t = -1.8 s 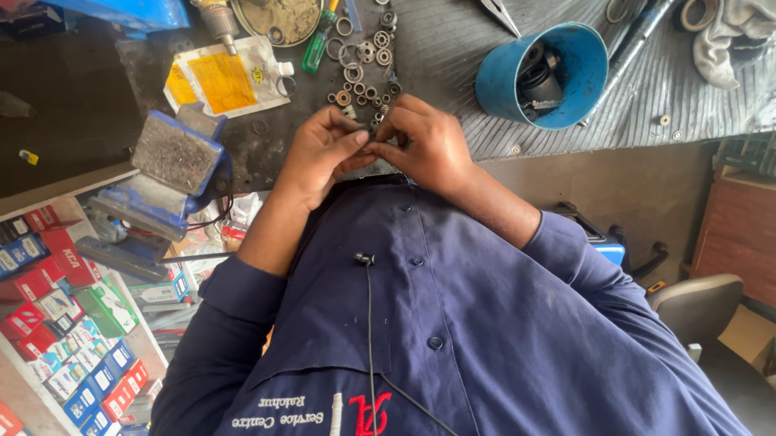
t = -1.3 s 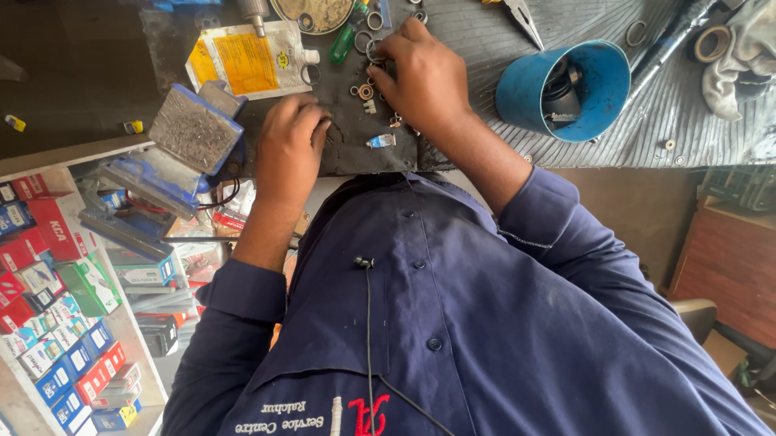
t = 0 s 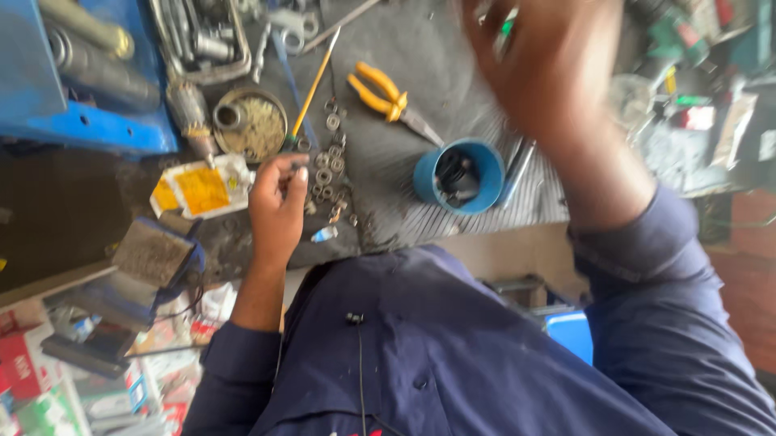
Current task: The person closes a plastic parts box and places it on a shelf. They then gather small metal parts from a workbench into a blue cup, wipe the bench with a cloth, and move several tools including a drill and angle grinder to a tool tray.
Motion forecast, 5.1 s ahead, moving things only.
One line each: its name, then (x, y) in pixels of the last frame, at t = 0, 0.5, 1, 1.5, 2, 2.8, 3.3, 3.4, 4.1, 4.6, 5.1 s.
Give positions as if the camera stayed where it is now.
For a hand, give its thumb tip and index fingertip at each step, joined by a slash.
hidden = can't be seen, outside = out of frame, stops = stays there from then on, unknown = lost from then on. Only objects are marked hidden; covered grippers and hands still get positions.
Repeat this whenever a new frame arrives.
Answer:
small curved tan strip: hidden hidden hidden hidden hidden hidden (335, 219) (335, 219) (328, 217) (315, 223) (315, 223)
left hand: (305, 173)/(306, 162) (317, 186)/(317, 176) (318, 217)/(301, 188) (313, 215)/(299, 191) (313, 217)/(307, 193) (414, 197)/(424, 178) (301, 218)/(293, 201) (307, 223)/(299, 202) (329, 227)/(317, 217) (293, 222)/(283, 215) (300, 218)/(288, 209)

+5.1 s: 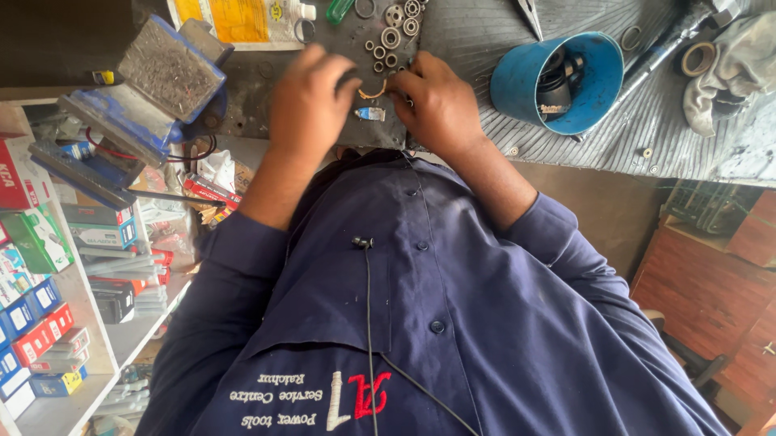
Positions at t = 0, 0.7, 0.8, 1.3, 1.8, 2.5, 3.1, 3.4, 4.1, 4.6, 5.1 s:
small curved tan strip: (373, 93) (382, 90) (375, 82) (360, 77) stops
left hand: (354, 82)/(344, 66) (371, 113)/(367, 97) (367, 106)/(360, 92) (361, 72)/(358, 66) (379, 79)/(367, 62) (396, 126)/(391, 108) (296, 85)/(287, 60) (352, 77)/(354, 60) (370, 47)/(363, 46) (371, 55)/(366, 53) (386, 60)/(395, 27)
right hand: (393, 98)/(393, 85) (405, 85)/(411, 64) (399, 87)/(407, 66) (454, 64)/(432, 60) (456, 62)/(406, 53) (422, 82)/(381, 83) (417, 125)/(422, 103) (406, 117)/(411, 100) (414, 90)/(415, 78) (403, 81)/(409, 71) (392, 71)/(403, 51)

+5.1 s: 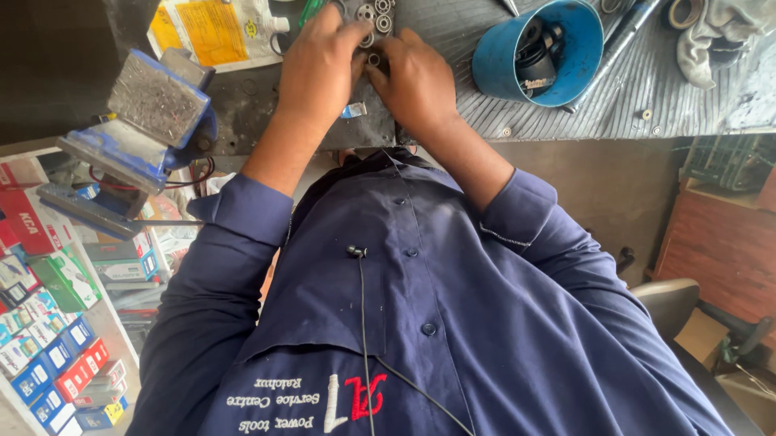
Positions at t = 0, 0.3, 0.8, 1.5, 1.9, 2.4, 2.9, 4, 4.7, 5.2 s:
bunch of small metal bearings and rings: (373, 44) (363, 36) (520, 67) (554, 44) stops
handful of steel ball bearings: hidden hidden (382, 9) (382, 9) (382, 9) (382, 9) (382, 9) (385, 17) (411, 46) (423, 74)
left hand: (363, 59)/(366, 25) (362, 55)/(352, 25) (468, 33)/(505, 30) (478, 8)/outside unknown
right hand: (371, 70)/(379, 48) (386, 73)/(389, 74) (617, 108)/(575, 58) (515, 157)/(588, 107) (391, 18)/outside outside (407, 2)/outside (382, 31)/(397, 11) (398, 47)/(416, 40) (433, 49)/(443, 64)

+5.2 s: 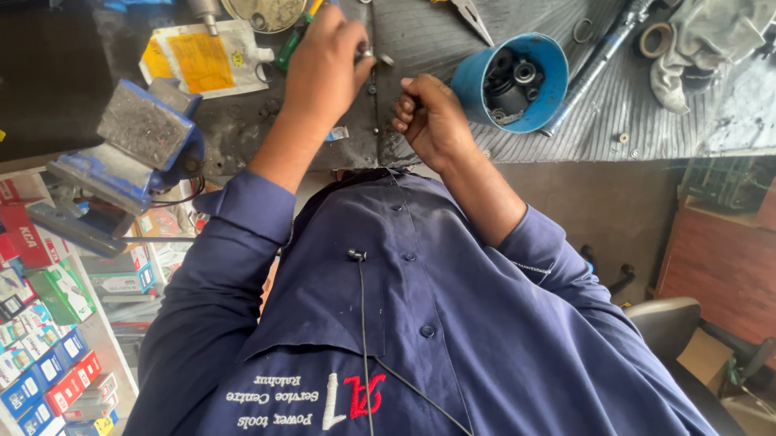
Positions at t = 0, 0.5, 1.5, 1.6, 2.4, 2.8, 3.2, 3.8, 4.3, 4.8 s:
blue plastic cup: (512, 81) (512, 81) (512, 81) (512, 81) (524, 83) (514, 80) (520, 81) (528, 83) (505, 77) (505, 77)
handful of steel ball bearings: (399, 102) (410, 126) (625, 96) (647, 94) (533, 83) hidden hidden hidden hidden hidden
left hand: (372, 61)/(357, 43) (369, 60)/(360, 33) (390, 84)/(392, 55) (381, 104)/(384, 77) (505, 122)/(516, 99) (371, 19)/(354, 1) (371, 14)/(363, 2) (485, 138)/(508, 90) (478, 149)/(503, 103) (501, 107)/(456, 32)
right hand: (409, 78)/(418, 92) (386, 131)/(387, 126) (663, 74)/(622, 90) (696, 74)/(636, 77) (600, 105)/(586, 42) (597, 102)/(585, 47) (603, 98)/(587, 49) (596, 119)/(591, 63) (525, 141)/(561, 86) (550, 111)/(614, 17)

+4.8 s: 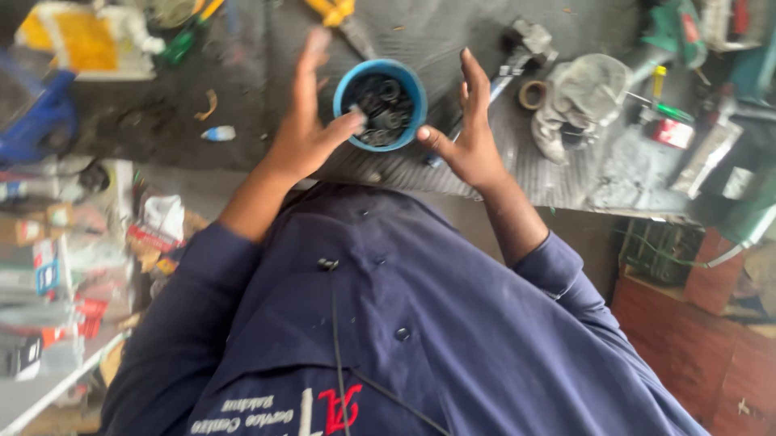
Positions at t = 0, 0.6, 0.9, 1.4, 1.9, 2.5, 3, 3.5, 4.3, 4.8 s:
blue plastic cup: (380, 105) (380, 105) (380, 105) (380, 105) (380, 105) (380, 105) (380, 105) (378, 107) (402, 64) (404, 92)
grey-white cloth rag: (580, 102) (606, 97) (375, 97) (298, 94) (391, 163) outside (397, 157) (340, 145) (159, 162) (239, 136)
left hand: (359, 122)/(312, 44) (366, 166)/outside (405, 165)/(428, 131) (263, 201)/(359, 152) (317, 223)/(339, 219) outside (386, 157)/(415, 116) (358, 158)/(352, 138) (143, 213)/(48, 70) (239, 135)/(241, 111)
right hand: (416, 137)/(465, 57) (639, 104)/(640, 90) (476, 179)/(372, 114) (305, 131)/(339, 76) (390, 167)/(414, 152) (319, 229)/(331, 141) (428, 128)/(503, 53) (393, 158)/(410, 131) (413, 115)/(431, 101) (407, 139)/(421, 126)

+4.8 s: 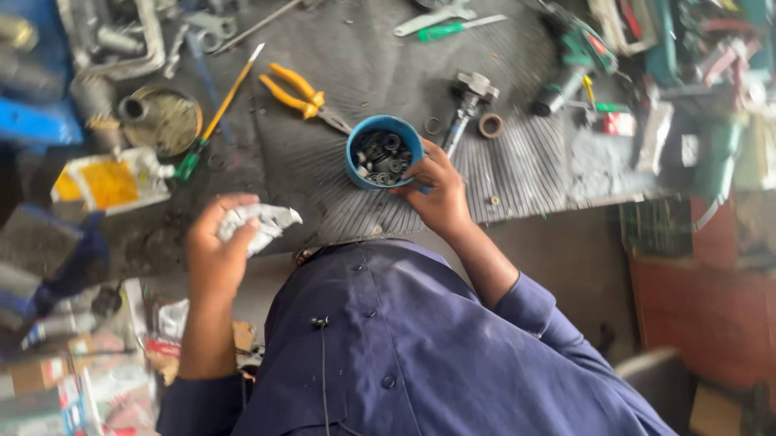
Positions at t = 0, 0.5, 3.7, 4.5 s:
blue plastic cup: (384, 153) (401, 135) hidden hidden
grey-white cloth rag: (257, 225) (222, 197) (451, 159) (445, 160)
left hand: (257, 224)/(255, 204) (211, 218)/(194, 177) (422, 196)/(442, 173) (602, 166)/(606, 154)
right hand: (398, 190)/(407, 176) (420, 167)/(426, 156) (763, 339)/outside (639, 186)/(644, 172)

